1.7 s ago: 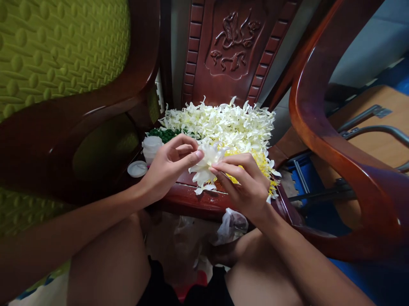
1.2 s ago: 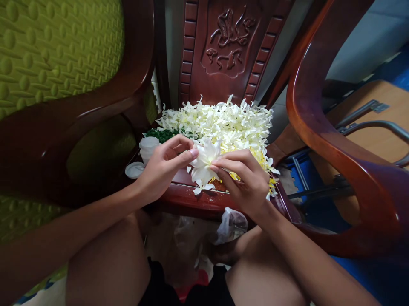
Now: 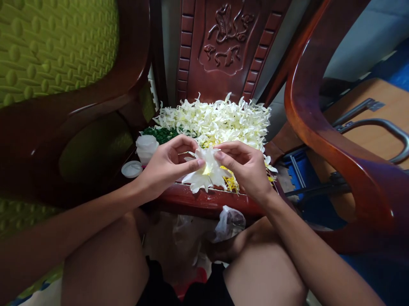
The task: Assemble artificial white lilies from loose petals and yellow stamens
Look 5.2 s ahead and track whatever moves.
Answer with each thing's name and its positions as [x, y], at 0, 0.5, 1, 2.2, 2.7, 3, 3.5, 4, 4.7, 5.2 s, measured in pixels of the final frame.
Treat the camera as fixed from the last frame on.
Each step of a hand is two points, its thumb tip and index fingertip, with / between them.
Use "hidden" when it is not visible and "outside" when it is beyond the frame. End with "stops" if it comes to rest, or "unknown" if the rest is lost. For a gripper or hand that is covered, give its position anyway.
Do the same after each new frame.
white artificial lily: [206, 171] [205, 170] [204, 168] [200, 160] [199, 158] [198, 159] [196, 147] [198, 157] [206, 152] [209, 147]
left hand: [209, 168]/[196, 152] [209, 166]/[196, 153] [207, 162]/[202, 151] [205, 152]/[191, 147] [202, 152]/[188, 146] [201, 151]/[187, 147] [200, 144]/[184, 144] [200, 150]/[187, 146] [195, 151]/[186, 152] [198, 152]/[186, 150]
right hand: [214, 156]/[215, 151] [217, 157]/[221, 146] [216, 158]/[221, 142] [213, 164]/[217, 164] [210, 167]/[214, 168] [214, 165]/[219, 164] [191, 168]/[191, 171] [200, 160]/[202, 152] [210, 150]/[209, 147] [213, 148]/[213, 146]

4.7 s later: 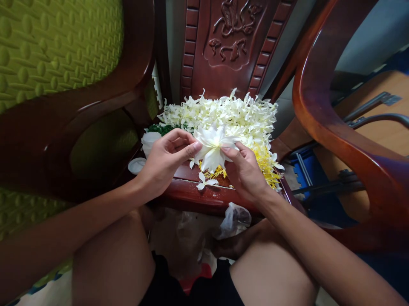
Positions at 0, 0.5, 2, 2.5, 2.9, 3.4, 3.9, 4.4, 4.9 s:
white artificial lily: [215, 147] [217, 143] [210, 151] [209, 150] [209, 152] [205, 157] [206, 152] [200, 151] [199, 157]
left hand: [205, 146]/[195, 147] [207, 147]/[195, 145] [205, 144]/[197, 142] [204, 144]/[199, 133] [205, 145]/[197, 137] [203, 149]/[199, 142] [203, 154]/[201, 149] [203, 163]/[189, 166] [201, 164]/[192, 167]
right hand: [218, 146]/[217, 143] [222, 143]/[221, 141] [219, 150]/[217, 147] [218, 143]/[218, 149] [218, 144]/[216, 144] [211, 151]/[215, 141] [218, 141]/[221, 139] [227, 147]/[226, 133] [207, 161]/[205, 154]

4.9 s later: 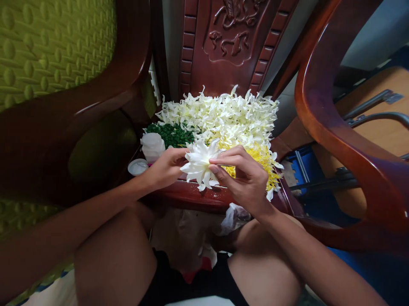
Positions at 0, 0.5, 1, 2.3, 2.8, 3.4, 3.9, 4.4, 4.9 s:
white artificial lily: [202, 164] [198, 164] [190, 195] [182, 160] [179, 156] [181, 160] [182, 159] [180, 158] [174, 164]
green plastic calyx: hidden hidden hidden [202, 146] [198, 144] [197, 148] [193, 152] [191, 152] [188, 152]
left hand: [204, 170]/[195, 173] [196, 167]/[187, 178] [184, 191]/[186, 199] [180, 167]/[179, 173] [176, 164]/[179, 168] [181, 166]/[180, 171] [183, 166]/[183, 170] [171, 166]/[176, 172] [171, 168]/[170, 174]
right hand: [210, 169]/[209, 163] [206, 186]/[212, 159] [184, 139]/[181, 138] [196, 154]/[199, 141] [193, 148]/[197, 143] [191, 157]/[193, 148] [190, 160]/[189, 152] [186, 157]/[188, 157] [177, 164]/[179, 167]

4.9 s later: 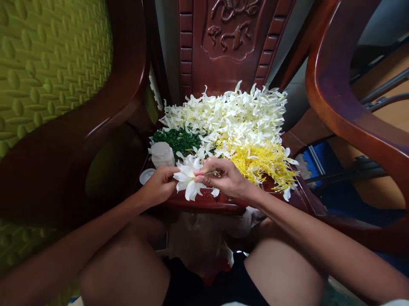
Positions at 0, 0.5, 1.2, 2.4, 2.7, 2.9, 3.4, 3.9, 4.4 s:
white artificial lily: [190, 177] [192, 159] [197, 173] [188, 160] [198, 168] [203, 160] [205, 165] [208, 163] [212, 163]
green plastic calyx: [203, 162] [200, 161] hidden [194, 158] [202, 171] [206, 161] [205, 170] [210, 166] [213, 162]
left hand: [187, 180]/[186, 186] [173, 160]/[185, 163] [175, 182]/[192, 182] [181, 169]/[182, 177] [198, 171]/[194, 177] [198, 169]/[200, 165] [202, 157]/[192, 156] [200, 156]/[191, 162] [204, 155]/[188, 164]
right hand: [195, 179]/[196, 180] [207, 163]/[206, 162] [210, 175]/[211, 181] [245, 170]/[270, 148] [209, 174]/[212, 149] [214, 165]/[219, 162] [212, 165]/[216, 146] [215, 159]/[218, 144] [219, 157]/[222, 143]

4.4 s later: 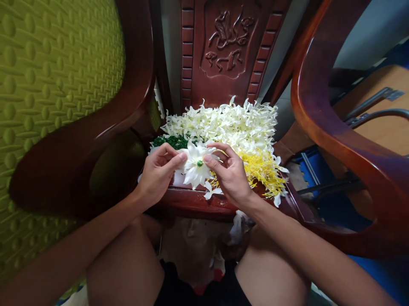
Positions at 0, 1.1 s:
white artificial lily: [198, 163] [206, 148]
left hand: [191, 156]/[179, 163] [188, 152]/[194, 157]
right hand: [204, 158]/[208, 147] [216, 155]/[215, 151]

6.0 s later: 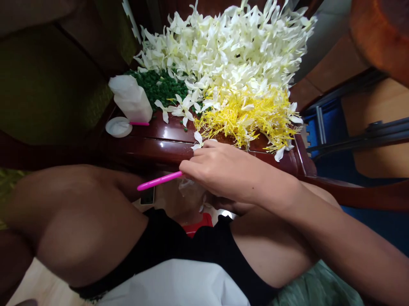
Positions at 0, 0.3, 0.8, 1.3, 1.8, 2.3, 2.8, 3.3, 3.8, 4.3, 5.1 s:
pink-handled needle tool: [163, 179] [163, 182] [162, 183] [187, 150] [152, 119] [148, 106] [134, 89] [136, 90] [153, 86] [152, 90] [145, 87]
yellow stamen sprig: hidden hidden hidden hidden hidden hidden [171, 67] [162, 90] [195, 49] [181, 50] [151, 88]
right hand: [195, 171]/[192, 176] [196, 173]/[193, 180] [197, 174]/[194, 181] [202, 155]/[206, 159] [188, 114]/[190, 120] [194, 103]/[192, 103] [170, 65]/[177, 64] [154, 66]/[161, 71] [196, 25]/[204, 44] [184, 28]/[196, 45] [151, 77]/[157, 78]

